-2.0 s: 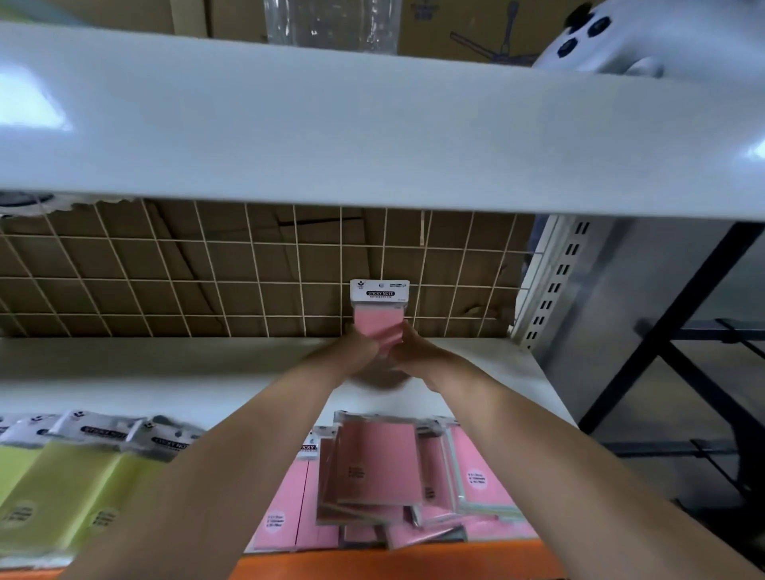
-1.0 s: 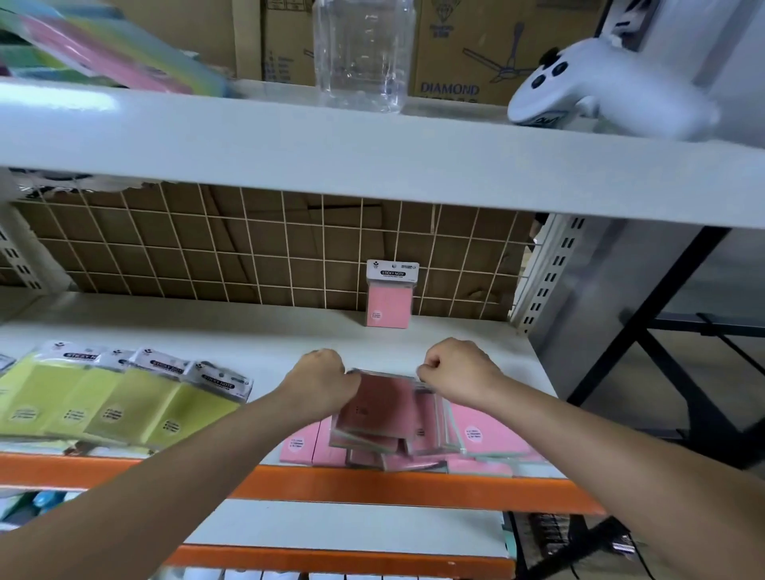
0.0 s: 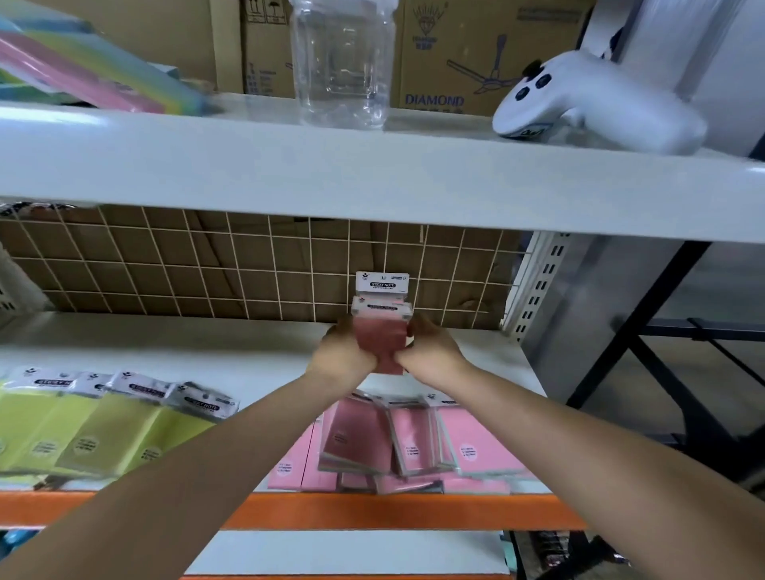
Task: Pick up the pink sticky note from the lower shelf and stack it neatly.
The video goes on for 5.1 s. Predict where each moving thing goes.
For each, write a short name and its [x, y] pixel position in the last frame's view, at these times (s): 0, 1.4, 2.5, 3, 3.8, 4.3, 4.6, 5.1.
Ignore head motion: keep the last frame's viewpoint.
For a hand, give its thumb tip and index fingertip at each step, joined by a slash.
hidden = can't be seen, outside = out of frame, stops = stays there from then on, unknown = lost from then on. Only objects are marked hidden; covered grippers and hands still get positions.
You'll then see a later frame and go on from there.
pink sticky note pack: [381, 334] [380, 312] [382, 319] [382, 319] hidden hidden hidden hidden
pink sticky note pack: [414, 438] [414, 438] [441, 443] [413, 376] [380, 313] stops
left hand: [370, 356]/[362, 336] [368, 330]/[368, 340] [447, 438]/[451, 468] [417, 380]/[409, 388] [392, 341]/[383, 326] [369, 348]/[376, 332] [369, 339]/[377, 331] [367, 343]/[358, 356]
right hand: [397, 349]/[401, 335] [379, 342]/[400, 323] [470, 407]/[495, 444] [417, 369]/[428, 385] [397, 346]/[389, 329] [387, 356]/[383, 332] [389, 350]/[384, 338] [414, 358]/[414, 342]

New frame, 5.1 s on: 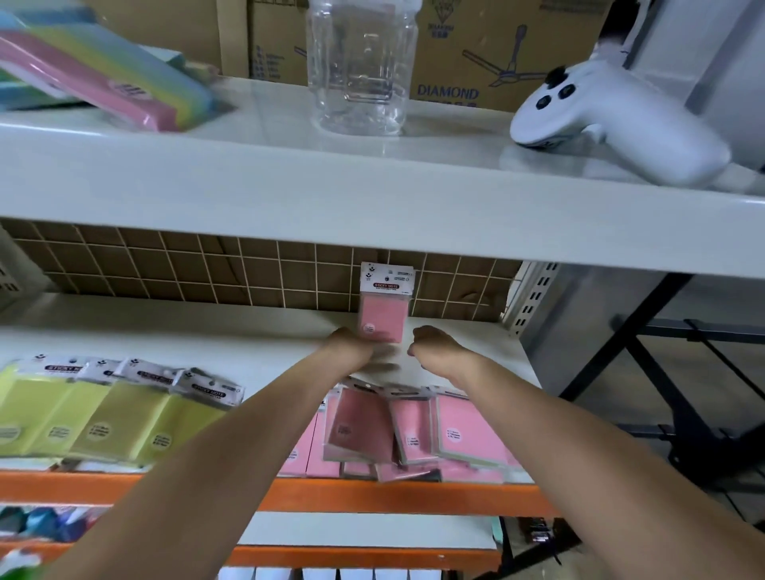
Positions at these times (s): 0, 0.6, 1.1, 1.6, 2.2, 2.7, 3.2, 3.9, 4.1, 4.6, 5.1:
pink sticky note pack: [469, 428] [472, 426] [445, 403] [402, 338] [386, 309] [385, 313] [385, 316] [385, 316] [385, 316] [385, 316] hidden
pink sticky note pack: hidden hidden [463, 430] [463, 430] [463, 430] [463, 430] [463, 430] [464, 424] [459, 424] [439, 363] [388, 326]
left hand: [371, 336]/[360, 347] [435, 412]/[432, 427] [434, 398]/[420, 407] [386, 349]/[378, 341] [382, 346]/[382, 321] [375, 334]/[378, 336] [358, 352]/[365, 353] [454, 419]/[441, 436] [465, 424]/[449, 435] [415, 363]/[413, 365] [384, 350]/[380, 342]
right hand: [416, 351]/[416, 334] [491, 393]/[499, 410] [470, 380]/[477, 405] [428, 347]/[422, 352] [396, 350]/[399, 321] [373, 343]/[383, 340] [425, 349]/[417, 333] [494, 419]/[496, 446] [490, 416]/[494, 440] [467, 366]/[461, 373] [417, 353]/[411, 319]

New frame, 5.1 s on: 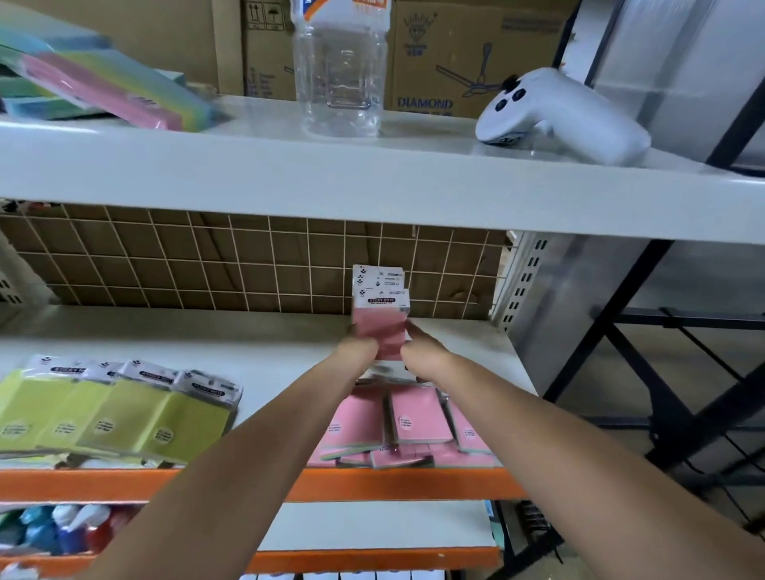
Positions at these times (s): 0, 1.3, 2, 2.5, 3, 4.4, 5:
pink sticky note pack: [417, 411] [417, 411] [417, 411] [421, 417] [422, 395] [374, 323] [375, 326]
left hand: [376, 346]/[373, 339] [370, 348]/[368, 345] [382, 369]/[367, 352] [421, 396]/[405, 404] [398, 376]/[404, 385] [365, 349]/[362, 335] [363, 343]/[362, 343]
right hand: [408, 347]/[402, 317] [387, 357]/[395, 329] [436, 374]/[437, 382] [439, 394]/[442, 400] [434, 371]/[437, 377] [391, 354]/[395, 320] [392, 363]/[375, 351]

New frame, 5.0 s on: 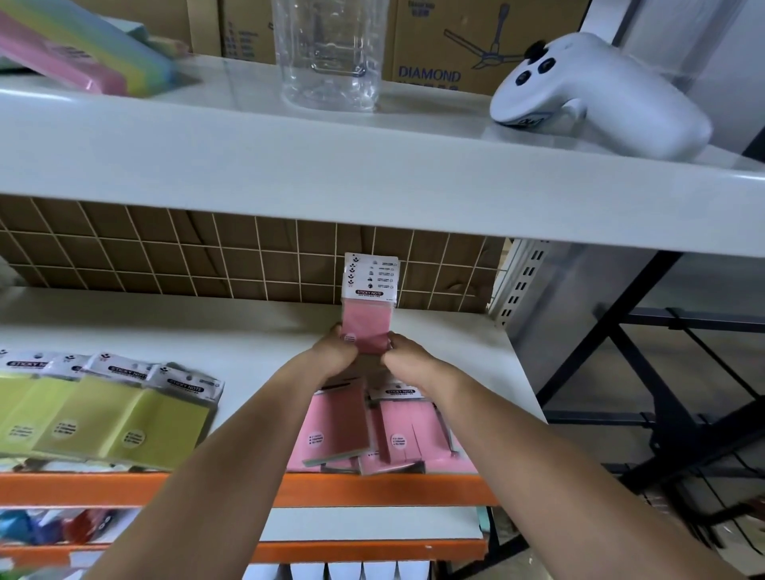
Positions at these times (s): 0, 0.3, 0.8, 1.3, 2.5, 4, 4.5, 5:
pink sticky note pack: [337, 422] [337, 422] [337, 422] [341, 443] [362, 324] [371, 332] stops
left hand: [354, 337]/[353, 335] [349, 338]/[339, 356] [318, 373]/[312, 374] [301, 399]/[305, 420] [377, 339]/[359, 324] [318, 367]/[311, 366] [313, 402]/[309, 413] [316, 408]/[315, 428]
right hand: [384, 360]/[367, 346] [395, 360]/[400, 337] [376, 384]/[379, 397] [372, 410]/[371, 431] [374, 356]/[373, 339] [387, 366]/[385, 349] [361, 410]/[376, 424] [363, 416]/[368, 424]

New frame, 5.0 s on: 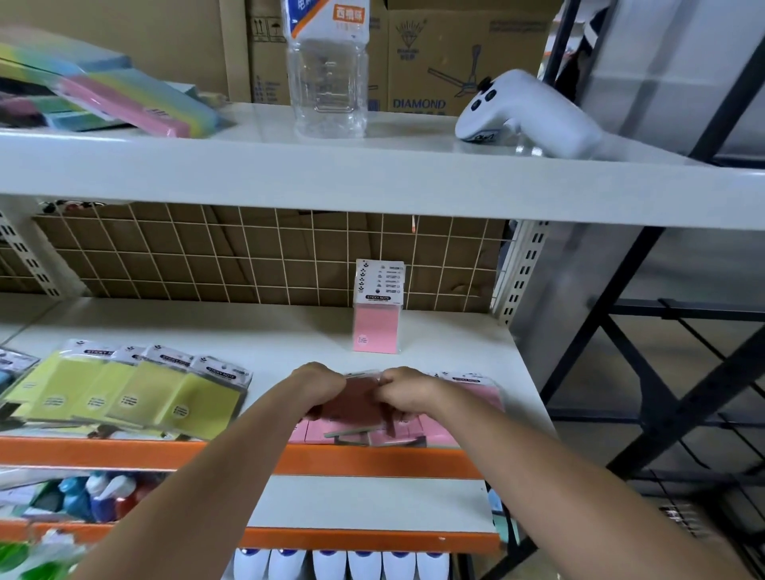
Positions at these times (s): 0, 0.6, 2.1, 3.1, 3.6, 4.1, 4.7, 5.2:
pink sticky note pack: [354, 402] [368, 344] [379, 330] [378, 328] [378, 328] [378, 328] [378, 328] hidden
pink sticky note pack: [477, 393] [477, 393] [477, 393] [477, 393] [477, 393] [489, 407] [479, 393] [392, 331]
left hand: [330, 388]/[329, 405] [358, 336]/[345, 340] [360, 345]/[363, 345] [365, 344]/[350, 340] [435, 371]/[415, 370] [464, 401]/[455, 402] [461, 384]/[452, 389] [373, 341]/[367, 328]
right hand: [372, 398]/[376, 404] [384, 349]/[386, 354] [401, 345]/[402, 348] [425, 347]/[418, 338] [477, 366]/[480, 373] [490, 394]/[510, 405] [473, 374]/[494, 388] [409, 346]/[412, 328]

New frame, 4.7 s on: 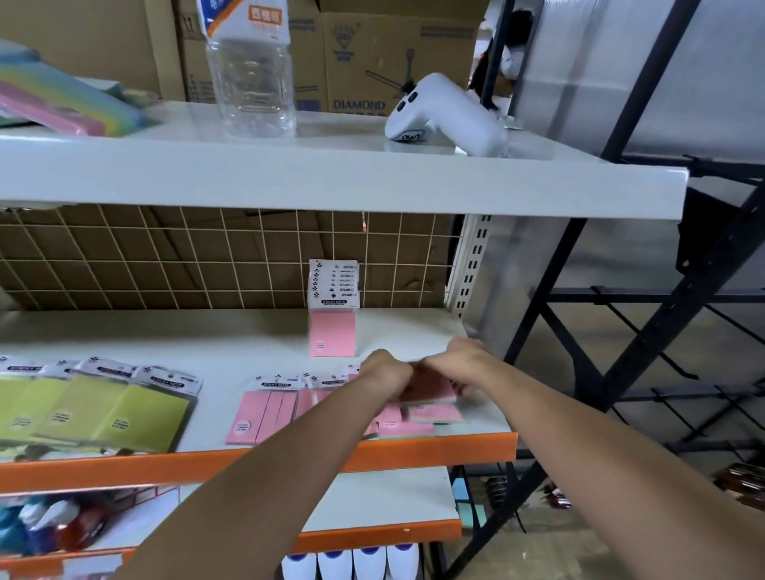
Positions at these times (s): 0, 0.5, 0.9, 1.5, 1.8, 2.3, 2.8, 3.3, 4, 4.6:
pink sticky note pack: [426, 383] [344, 329] [329, 326] [330, 329] [329, 330] [329, 330] [329, 330] hidden hidden hidden
pink sticky note strips pack: [390, 417] [390, 417] [390, 417] [390, 417] [390, 417] [369, 395] [361, 390] [335, 324] [328, 332] [329, 339]
left hand: [411, 376]/[404, 381] [326, 339]/[321, 327] [329, 350]/[325, 337] [339, 350]/[324, 323] [311, 347]/[305, 342] [344, 377]/[335, 381] [354, 369]/[334, 370] [317, 341]/[322, 335] [325, 354]/[326, 352] [311, 353]/[302, 350]
right hand: [424, 366]/[444, 378] [362, 342]/[365, 325] [344, 346]/[349, 323] [355, 357]/[341, 354] [366, 343]/[359, 339] [396, 377]/[397, 390] [381, 379]/[379, 389] [354, 330]/[351, 328] [348, 355]/[340, 357] [365, 354]/[363, 357]

